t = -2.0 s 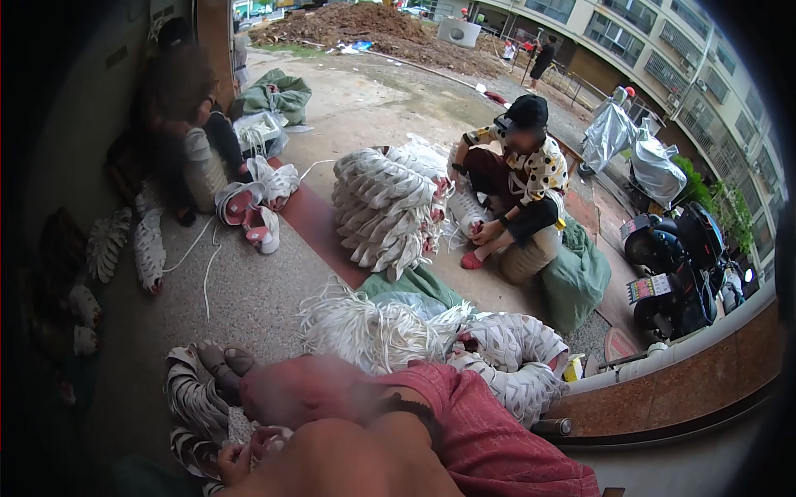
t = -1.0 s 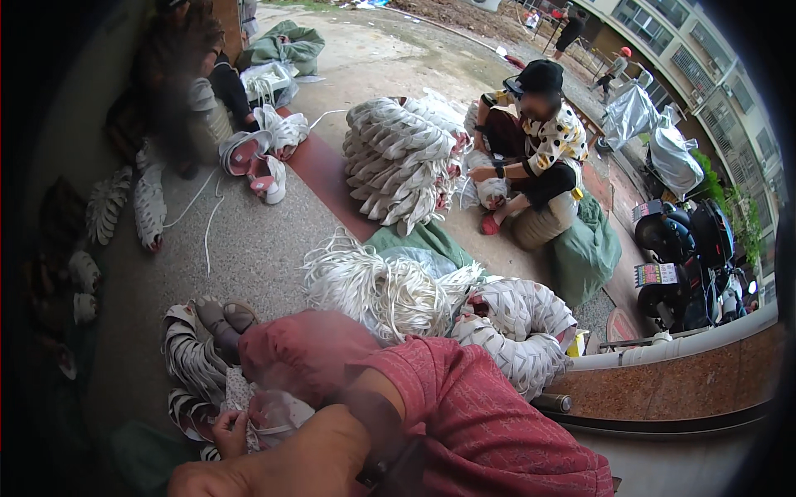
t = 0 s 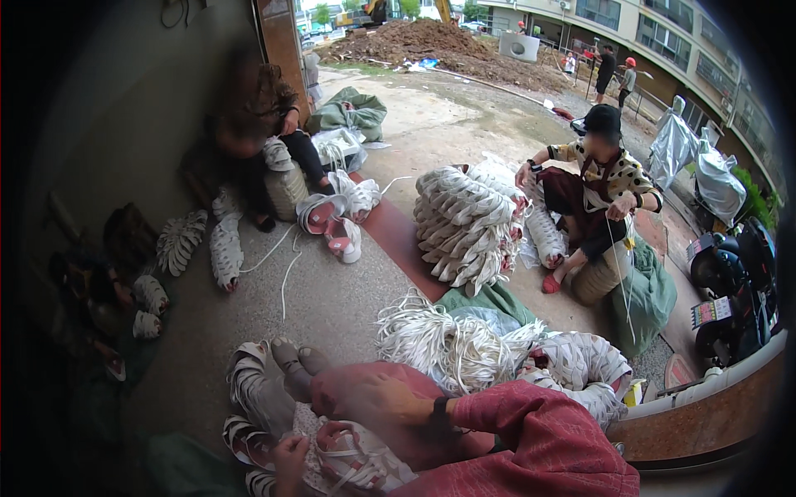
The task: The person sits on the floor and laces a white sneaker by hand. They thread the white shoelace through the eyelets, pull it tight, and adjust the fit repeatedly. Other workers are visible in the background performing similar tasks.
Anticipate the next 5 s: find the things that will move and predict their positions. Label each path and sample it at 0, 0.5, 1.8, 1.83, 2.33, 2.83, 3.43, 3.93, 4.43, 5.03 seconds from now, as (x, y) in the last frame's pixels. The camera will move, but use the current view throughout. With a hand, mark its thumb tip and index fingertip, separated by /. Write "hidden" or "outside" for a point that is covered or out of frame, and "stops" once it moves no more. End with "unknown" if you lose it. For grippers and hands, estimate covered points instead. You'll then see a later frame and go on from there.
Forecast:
white shoelace: (343, 457) (355, 453) (353, 440) (353, 439) (338, 457) (341, 462) (343, 471) (337, 456) stops
right hand: (362, 410)/(357, 400) (344, 417)/(329, 408) (364, 393)/(359, 391) (365, 392)/(360, 390) (360, 395)/(358, 397) stops

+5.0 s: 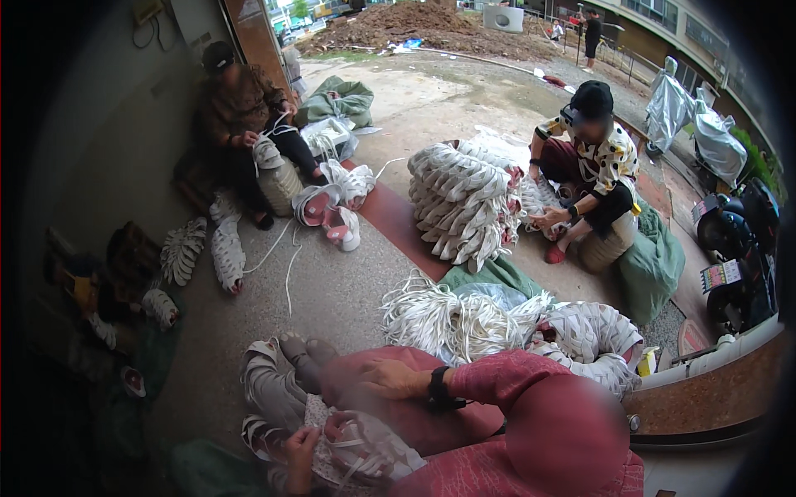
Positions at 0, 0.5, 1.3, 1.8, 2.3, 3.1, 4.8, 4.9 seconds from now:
white shoelace: (348, 447) (351, 448) (351, 454) (364, 458) (365, 454) hidden hidden hidden

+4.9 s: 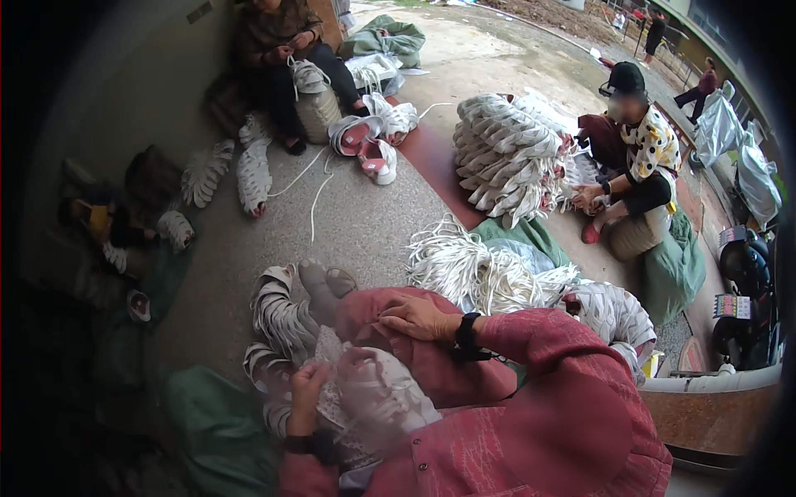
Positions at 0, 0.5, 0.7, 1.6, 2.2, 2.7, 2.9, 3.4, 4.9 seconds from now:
white sneaker with pink lining: (376, 390) (376, 390) (376, 390) (376, 390) (376, 390) (389, 400) (388, 399) (387, 400) (387, 407)
white shoelace: hidden hidden hidden (374, 407) (370, 406) (389, 387) (388, 386) (391, 389) (389, 395)
left hand: (326, 368)/(330, 369) (325, 365)/(329, 365) (325, 366)/(329, 366) (330, 449)/(342, 439) (330, 439)/(338, 434) (374, 386)/(363, 374) (373, 388)/(359, 376) (371, 387)/(350, 383) (384, 389)/(378, 385)
right hand: (386, 323)/(382, 323) (386, 323)/(380, 321) (386, 322)/(381, 322) (421, 304)/(411, 300) (394, 360)/(413, 356) (414, 374)/(421, 377) (412, 373)/(419, 377) (411, 368)/(412, 374) (407, 377)/(392, 377)

